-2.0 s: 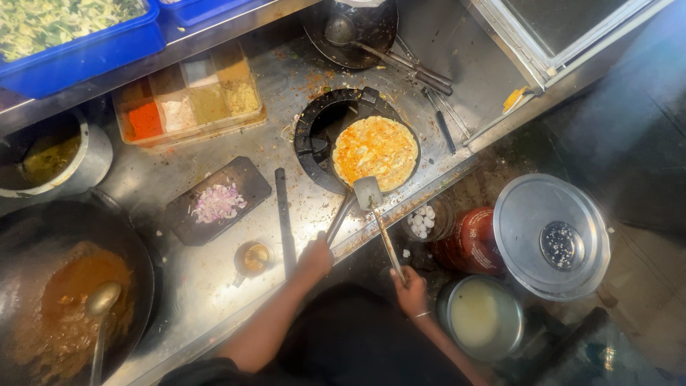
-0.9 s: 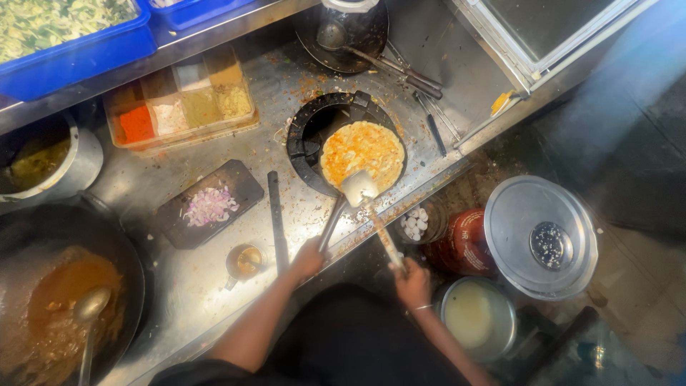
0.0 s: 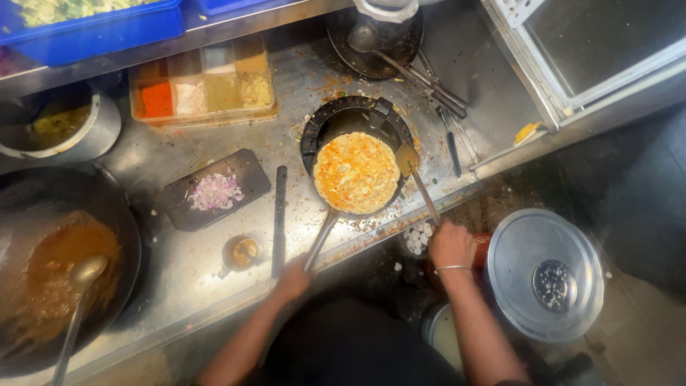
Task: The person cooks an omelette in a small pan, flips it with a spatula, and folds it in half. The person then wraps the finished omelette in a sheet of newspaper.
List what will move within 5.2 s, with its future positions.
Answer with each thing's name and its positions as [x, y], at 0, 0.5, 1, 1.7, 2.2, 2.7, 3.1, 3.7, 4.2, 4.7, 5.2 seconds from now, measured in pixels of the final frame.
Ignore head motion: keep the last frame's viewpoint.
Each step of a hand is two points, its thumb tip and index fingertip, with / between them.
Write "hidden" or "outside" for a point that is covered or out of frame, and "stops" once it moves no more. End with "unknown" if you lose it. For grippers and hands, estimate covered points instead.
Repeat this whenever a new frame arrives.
small black frying pan with metal handle: [357, 176] [360, 173] [362, 171] [371, 124] [369, 127] [363, 127] [363, 126] [364, 125] [365, 124] [366, 124] [390, 137]
round yellow omelette: [356, 173] [360, 171] [361, 169] [370, 121] [368, 124] [362, 124] [363, 124] [364, 123] [364, 123] [365, 122] [389, 134]
long metal spatula: [420, 186] [407, 141] [422, 139] [433, 199] [435, 172] [429, 167] [411, 184] [413, 184] [369, 188] [382, 183] [417, 194]
left hand: [313, 271]/[310, 261] [312, 267]/[311, 257] [325, 265]/[321, 255] [353, 209]/[343, 213] [348, 210]/[343, 217] [346, 211]/[340, 216] [345, 210]/[338, 215] [345, 209]/[339, 213] [346, 209]/[341, 213] [347, 210]/[340, 214] [349, 222]/[344, 216]
right hand: [440, 228]/[445, 229] [445, 163]/[448, 161] [456, 181]/[459, 177] [433, 250]/[428, 249] [450, 221]/[454, 202] [438, 188]/[438, 190] [427, 214]/[426, 210] [431, 223]/[427, 206] [393, 215]/[391, 206] [407, 209]/[406, 204] [431, 232]/[433, 218]

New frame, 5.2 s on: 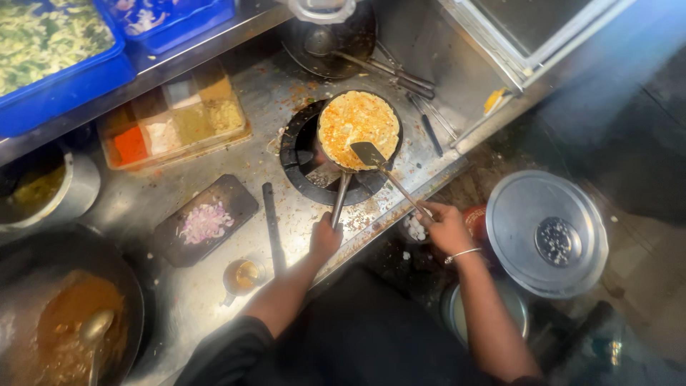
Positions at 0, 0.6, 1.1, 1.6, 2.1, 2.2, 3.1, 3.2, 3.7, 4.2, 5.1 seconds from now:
long metal spatula: [394, 182] [380, 210] [371, 221] [373, 222] [372, 222] [372, 223] [376, 223] [378, 222] [413, 196] [418, 178] [401, 198]
right hand: [416, 216]/[416, 202] [393, 257]/[399, 242] [385, 262]/[390, 247] [387, 265]/[392, 248] [387, 262]/[392, 246] [386, 262]/[392, 246] [388, 263]/[394, 247] [390, 263]/[396, 247] [426, 243]/[430, 221] [421, 199]/[421, 198] [412, 245]/[419, 233]

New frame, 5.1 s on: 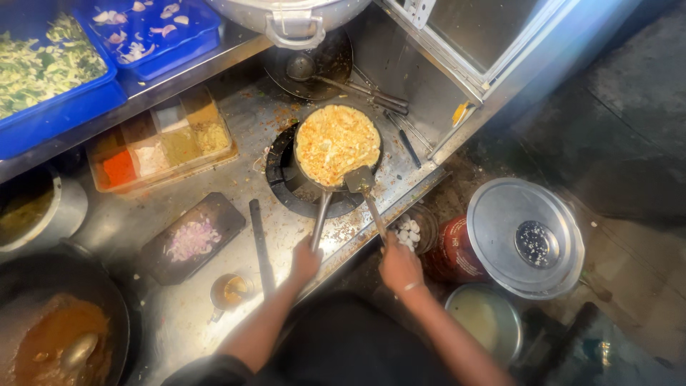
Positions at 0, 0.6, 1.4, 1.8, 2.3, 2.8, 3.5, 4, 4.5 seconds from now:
small black frying pan with metal handle: [338, 147] [341, 168] [305, 186] [300, 226] [311, 168] [316, 164] [315, 160] [317, 161] [313, 165]
round yellow omelette: [338, 144] [341, 156] [303, 149] [298, 224] [310, 166] [314, 162] [314, 165] [316, 159] [315, 170]
long metal spatula: [372, 207] [359, 200] [361, 200] [343, 232] [371, 216] [387, 172] [386, 159] stops
left hand: [317, 249]/[316, 240] [307, 287]/[304, 279] [265, 325]/[262, 306] [263, 363]/[261, 344] [292, 272]/[289, 264] [310, 252]/[302, 257] [292, 261]/[289, 268] stops
right hand: [384, 249]/[390, 238] [360, 237]/[364, 228] [381, 228]/[368, 213] [365, 279]/[366, 263] [395, 245]/[394, 240] [393, 194]/[398, 190] [327, 165]/[322, 163] [363, 183]/[348, 177] [317, 180]/[327, 148]

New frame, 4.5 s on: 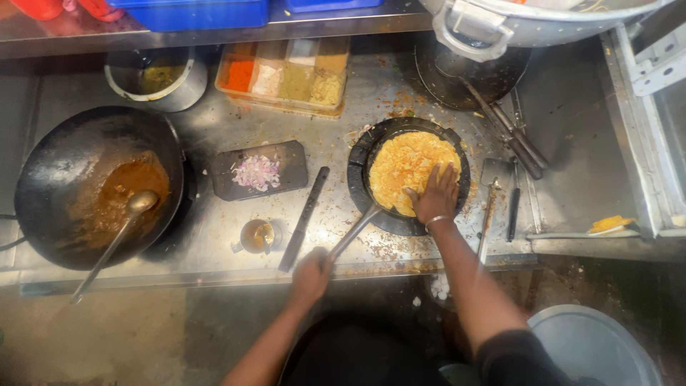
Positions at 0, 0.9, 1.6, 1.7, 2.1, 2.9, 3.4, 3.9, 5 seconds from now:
left hand: [332, 254]/[326, 257] [318, 267]/[316, 251] [334, 275]/[335, 258] [339, 265]/[341, 260] [312, 205]/[328, 203] [337, 257]/[336, 257] [354, 253]/[347, 249] [372, 248]/[365, 230] [450, 353]/[466, 336]
right hand: [407, 188]/[439, 163] [379, 248]/[393, 218] [384, 254]/[401, 239] [350, 267]/[387, 238] [344, 263]/[370, 243] [373, 290]/[386, 278] [403, 295]/[413, 281] [405, 303]/[418, 289] outside

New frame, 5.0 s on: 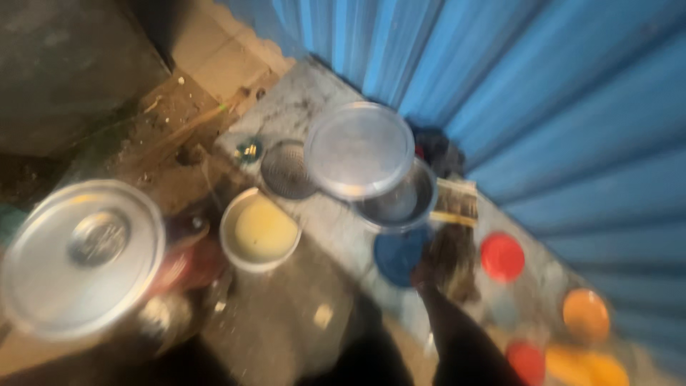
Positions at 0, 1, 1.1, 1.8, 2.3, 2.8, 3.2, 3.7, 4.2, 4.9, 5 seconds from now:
sheet of newspaper: [454, 231] [345, 282] [296, 352] outside outside outside outside outside outside outside outside
left hand: [229, 354]/[210, 344] [305, 368]/[283, 345] outside/[268, 361] outside outside outside outside outside outside outside outside
right hand: [409, 256]/[423, 244] [353, 274]/[352, 267] [310, 326]/[308, 319] outside outside outside outside outside outside outside outside

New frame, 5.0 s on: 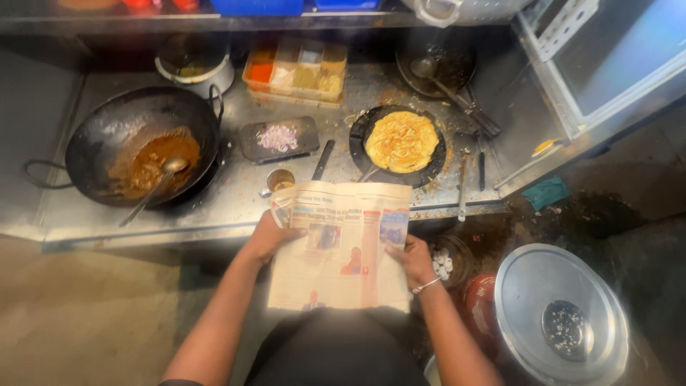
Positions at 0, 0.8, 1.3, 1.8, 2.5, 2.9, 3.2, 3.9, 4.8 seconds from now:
sheet of newspaper: [341, 248] [316, 179] [300, 142] [328, 119] [309, 173] [325, 163] [310, 163] [306, 157] [306, 146]
left hand: [306, 233]/[306, 214] [302, 186]/[296, 169] [275, 129]/[256, 93] [310, 137]/[315, 134] [312, 158]/[323, 160] [322, 172]/[319, 169] [320, 154]/[319, 159] [275, 124]/[276, 124] [292, 146]/[296, 137]
right hand: [386, 251]/[386, 238] [338, 184]/[343, 178] [343, 171]/[347, 164] [348, 139]/[370, 103] [326, 167]/[324, 158] [329, 166]/[329, 150] [325, 162]/[321, 149] [486, 212]/[510, 213] [301, 157]/[304, 142]

